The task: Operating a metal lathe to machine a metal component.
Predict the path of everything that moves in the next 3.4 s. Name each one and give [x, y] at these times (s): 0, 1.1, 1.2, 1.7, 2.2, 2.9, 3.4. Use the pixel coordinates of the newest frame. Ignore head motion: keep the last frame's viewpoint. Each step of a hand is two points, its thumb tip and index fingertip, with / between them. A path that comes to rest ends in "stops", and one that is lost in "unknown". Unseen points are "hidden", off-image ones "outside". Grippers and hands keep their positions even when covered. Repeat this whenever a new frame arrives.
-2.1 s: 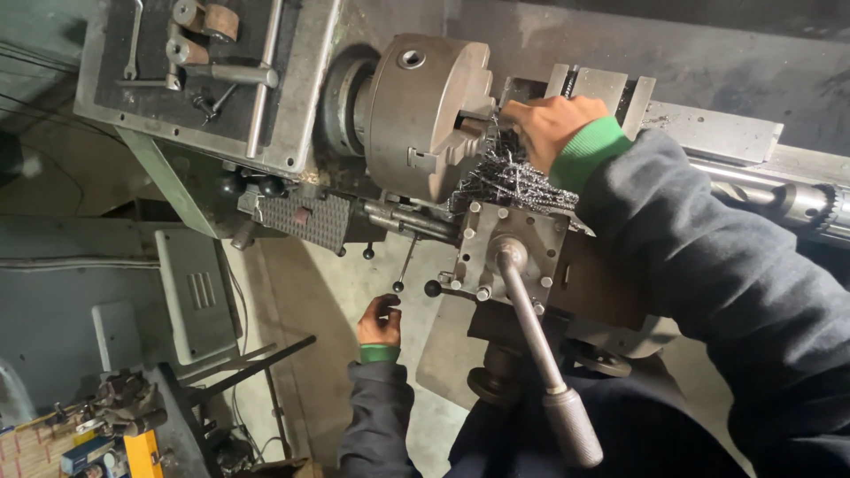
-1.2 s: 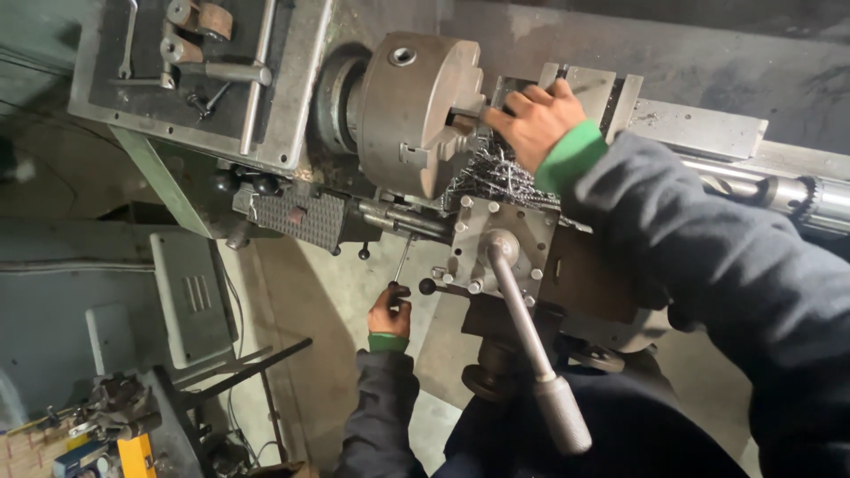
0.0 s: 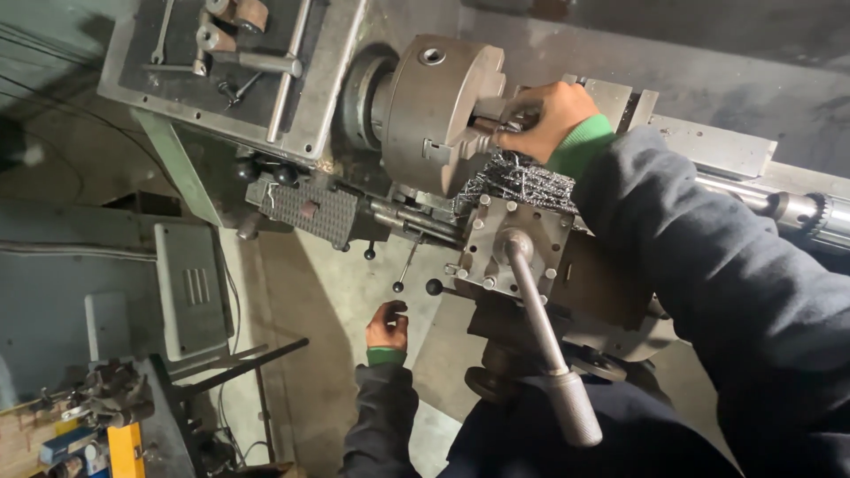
small dark metal rod: [499, 125] [500, 120] [502, 121] [670, 259] [667, 337] hidden hidden
lathe carriage with tool post: [515, 246] [515, 246] [515, 246] [515, 246] [515, 246] [511, 232] [511, 228]
small cross-slide handwheel: [489, 384] [489, 384] [489, 384] [489, 384] [486, 358] [495, 378] [502, 396]
carriage handwheel: hidden hidden hidden hidden [642, 345] [633, 331] [614, 345]
thin lever with black ball knob: [398, 285] [398, 285] [398, 285] [387, 285] [415, 290] stops
left hand: [402, 315]/[402, 303] [399, 318]/[399, 305] [398, 319]/[398, 306] [386, 288]/[385, 274] [498, 343]/[501, 328] [632, 309]/[626, 297] [444, 202]/[415, 161]
right hand: [499, 139]/[511, 114] [501, 125]/[513, 124] [511, 123]/[520, 123] [633, 262]/[639, 249] [643, 351]/[639, 333] [615, 364]/[620, 349] [611, 362]/[607, 333]

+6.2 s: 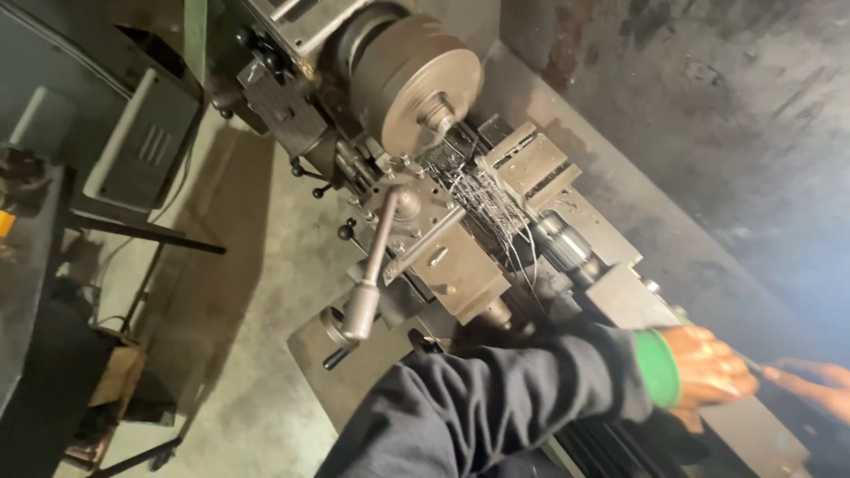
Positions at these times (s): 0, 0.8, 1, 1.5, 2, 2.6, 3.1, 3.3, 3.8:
tailstock with drill bit: [691, 365] [654, 319] [657, 317] [647, 315] [642, 299] [656, 307] stops
tailstock handwheel: hidden [779, 453] [779, 453] [779, 453] [802, 437] [795, 404] [783, 430] [779, 431] hidden
left hand: [694, 429]/[742, 385] [645, 375]/[694, 329] [642, 373]/[692, 327] [638, 368]/[688, 322] outside/[837, 461] [797, 445]/[826, 404] [811, 431]/[810, 412] [818, 430]/[808, 409] [831, 428]/[818, 404]

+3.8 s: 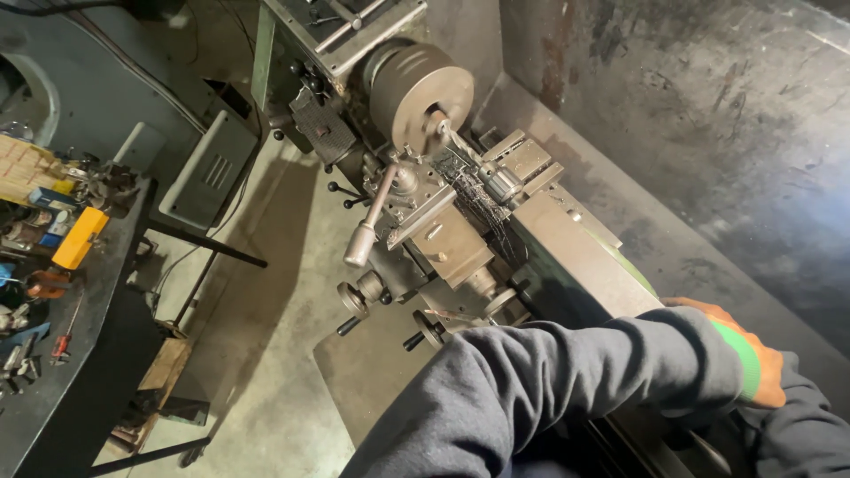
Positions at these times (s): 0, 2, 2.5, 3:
thin lever with black ball knob: [348, 203] [348, 203] [348, 203] [383, 190]
left hand: [772, 392]/[767, 377] [411, 424]/[404, 415] [307, 236]/[307, 237] [399, 209]/[394, 191]

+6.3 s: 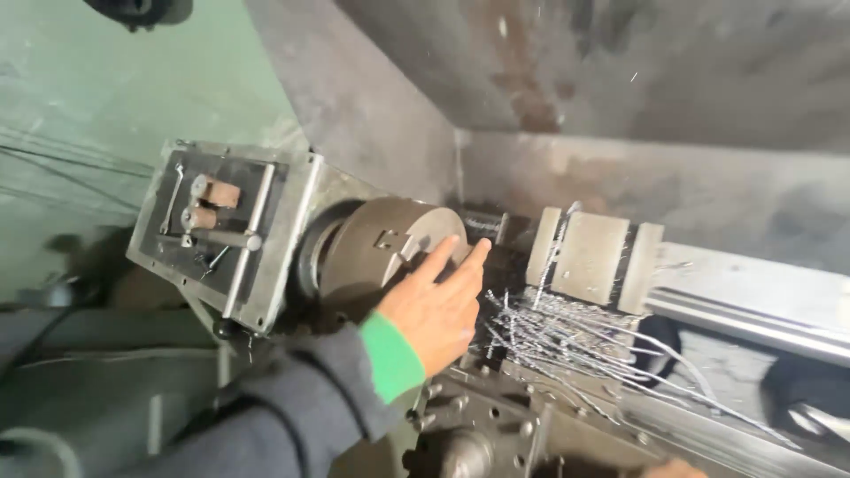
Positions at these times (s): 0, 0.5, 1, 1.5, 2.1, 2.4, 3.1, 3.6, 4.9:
round steel lathe chuck: [392, 255] [395, 290] [397, 315] [406, 305] [412, 307] [418, 306] [430, 303] [429, 298] [420, 271]
small dark metal rod: hidden [517, 328] [467, 334] [487, 323] [453, 356] [466, 357] [496, 323] [484, 319] outside
left hand: [460, 328]/[458, 296] [388, 373]/[379, 351] [326, 348]/[309, 311] [339, 342]/[322, 309] [335, 337]/[319, 305] [329, 338]/[315, 301] [338, 338]/[326, 302] [341, 335]/[327, 302] [170, 313]/[152, 283]

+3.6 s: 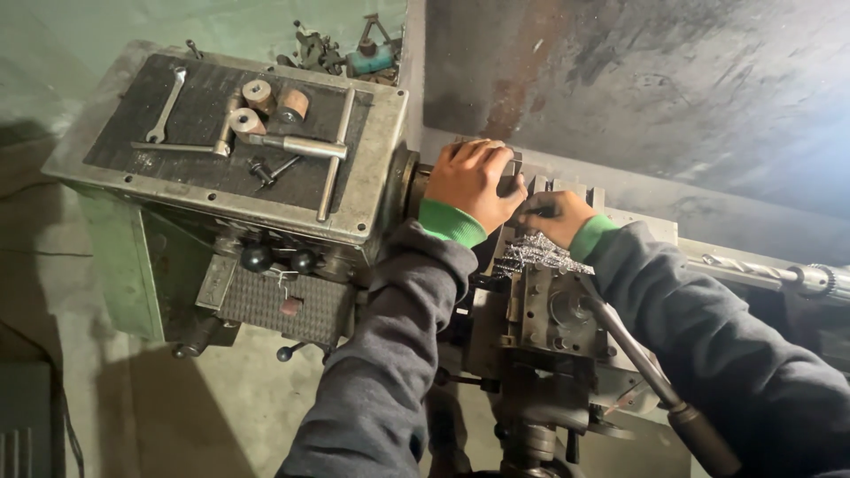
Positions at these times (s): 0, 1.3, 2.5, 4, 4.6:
round steel lathe chuck: [478, 206] [466, 188] [466, 188] [496, 218] [487, 219]
small dark metal rod: [539, 208] [643, 311] [655, 345] hidden [551, 229]
left hand: [518, 177]/[508, 153] [424, 127]/[406, 99] [428, 245]/[414, 229] [506, 268]/[467, 207] [499, 265]/[465, 209]
right hand: [527, 222]/[521, 216] [624, 321]/[631, 299] [636, 349]/[643, 317] [552, 251]/[521, 236] [541, 238]/[552, 219]

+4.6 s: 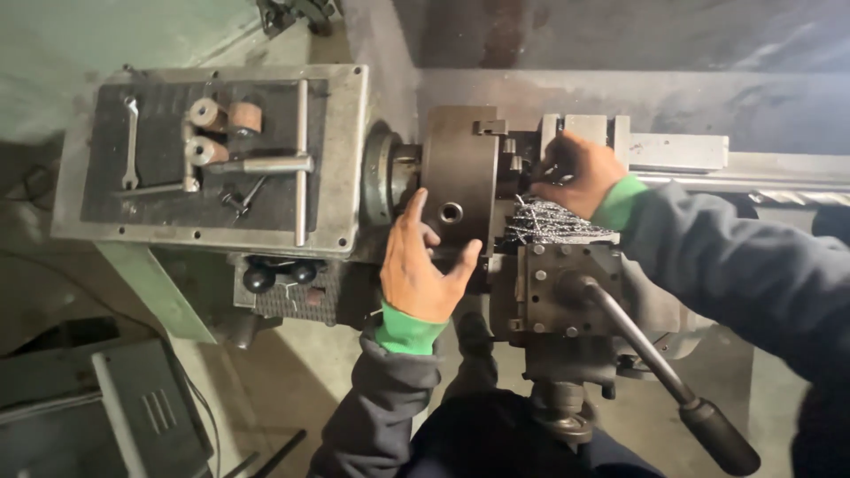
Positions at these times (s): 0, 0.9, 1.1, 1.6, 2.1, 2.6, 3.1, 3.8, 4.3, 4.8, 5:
round steel lathe chuck: [462, 179] [484, 194] stops
small dark metal rod: [547, 173] [551, 164] [567, 155] outside [793, 390] [732, 319] [666, 242] [558, 205] [567, 217] [565, 200] [562, 201]
lathe carriage with tool post: [574, 289] [574, 289] [574, 289] [574, 289] [574, 289] [542, 272] [604, 302] stops
carriage handwheel: hidden hidden hidden hidden [669, 360] [659, 365] [709, 400] hidden hidden hidden hidden
thin lever with black ball knob: [418, 346] [418, 346] [418, 346] [418, 346] [418, 346] [418, 346] [418, 346] [418, 346] [458, 362] [483, 345] [483, 345]
left hand: [473, 245]/[418, 188] [265, 267]/[235, 250] [182, 228]/[139, 208] [153, 140]/[127, 133] unknown
right hand: [536, 185]/[547, 159] [536, 188]/[544, 154] [548, 177]/[565, 158] [808, 304]/[805, 301] [769, 392]/[761, 371] [668, 368]/[655, 349] [655, 257]/[655, 248] [551, 204]/[547, 197] [562, 212]/[557, 207] [555, 198]/[552, 193] [554, 198]/[550, 190]

